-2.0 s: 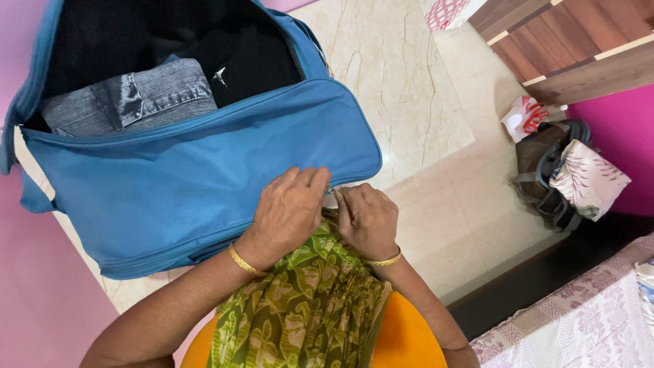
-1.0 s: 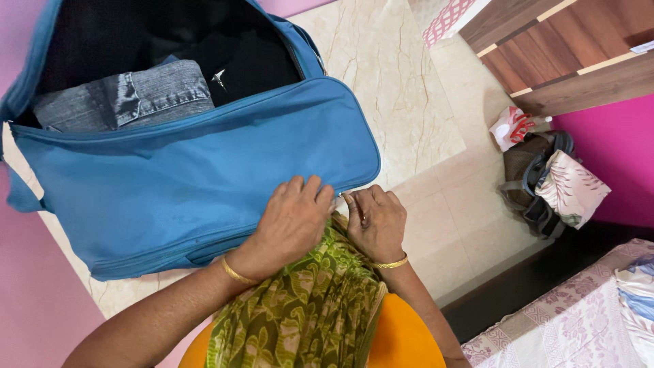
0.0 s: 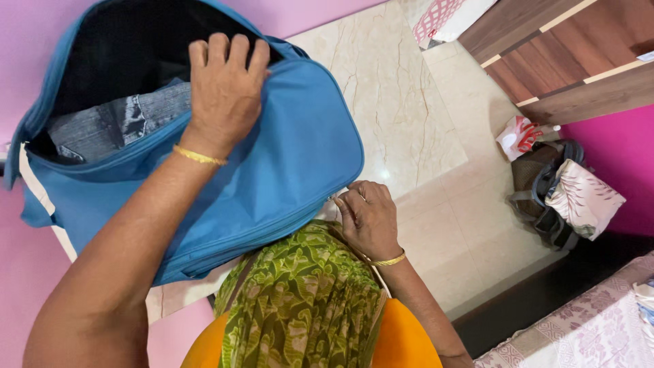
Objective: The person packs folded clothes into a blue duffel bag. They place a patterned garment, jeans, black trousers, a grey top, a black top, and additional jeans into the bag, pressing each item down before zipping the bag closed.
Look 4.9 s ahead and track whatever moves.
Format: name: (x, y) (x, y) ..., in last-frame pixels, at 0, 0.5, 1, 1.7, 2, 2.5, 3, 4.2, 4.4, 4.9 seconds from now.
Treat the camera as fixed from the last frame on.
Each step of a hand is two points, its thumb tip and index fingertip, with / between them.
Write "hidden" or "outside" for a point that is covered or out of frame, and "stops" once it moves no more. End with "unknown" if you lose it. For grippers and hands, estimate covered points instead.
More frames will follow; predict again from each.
blue duffel bag: (189, 143) (180, 150) (180, 149) (169, 145) (164, 149) (146, 180) (167, 170) (182, 174) (184, 176) (175, 179)
left hand: (271, 71)/(260, 53) (287, 204)/(295, 195) (300, 206)/(303, 201) (296, 211)/(302, 198) (292, 207)/(290, 196) (1, 211)/outside outside outside outside outside
right hand: (337, 199)/(347, 203) (341, 196)/(346, 195) (344, 188)/(351, 190) (342, 121)/(349, 123) (334, 119)/(343, 119) (273, 96)/(284, 88) (51, 174)/(52, 163) outside (19, 144)/(15, 133) (3, 154)/(13, 145)

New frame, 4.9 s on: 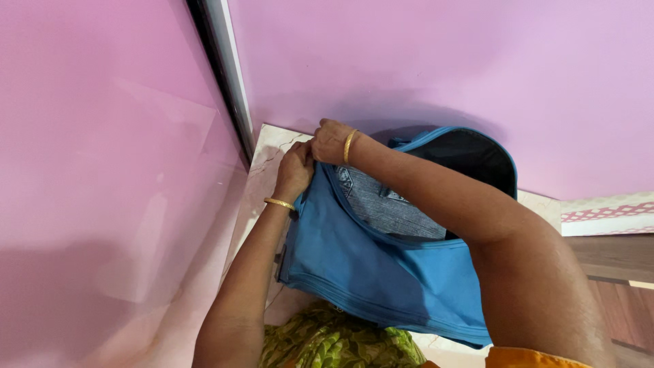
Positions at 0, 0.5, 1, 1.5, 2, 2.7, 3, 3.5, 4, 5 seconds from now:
left hand: (311, 153)/(315, 140) (310, 145)/(316, 136) (339, 155)/(345, 145) (334, 151)/(337, 143) (364, 166)/(368, 144) (357, 157)/(364, 153) (357, 150)/(359, 143) (358, 162)/(361, 148) (362, 162)/(367, 143) (358, 157)/(358, 152)
right hand: (328, 153)/(335, 153) (365, 157)/(371, 156) (364, 157)/(370, 154) (375, 161)/(378, 155) (378, 154)/(386, 150) (370, 164)/(368, 146) (371, 157)/(370, 150) (372, 152)/(381, 148) (371, 150)/(378, 153) (403, 160)/(407, 159)

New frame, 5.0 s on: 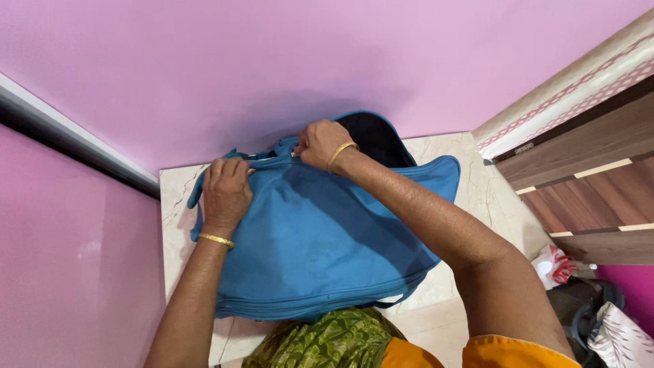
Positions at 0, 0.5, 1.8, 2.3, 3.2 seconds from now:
blue duffel bag: (322, 223) (328, 227) (331, 231) (339, 235) (333, 236)
left hand: (251, 170)/(248, 165) (253, 169)/(249, 165) (369, 166)/(362, 155) (376, 161)/(367, 159) (374, 160)/(365, 160)
right hand: (297, 152)/(303, 149) (324, 149)/(331, 145) (381, 145)/(387, 147) (411, 154)/(422, 160) (431, 180)/(444, 188)

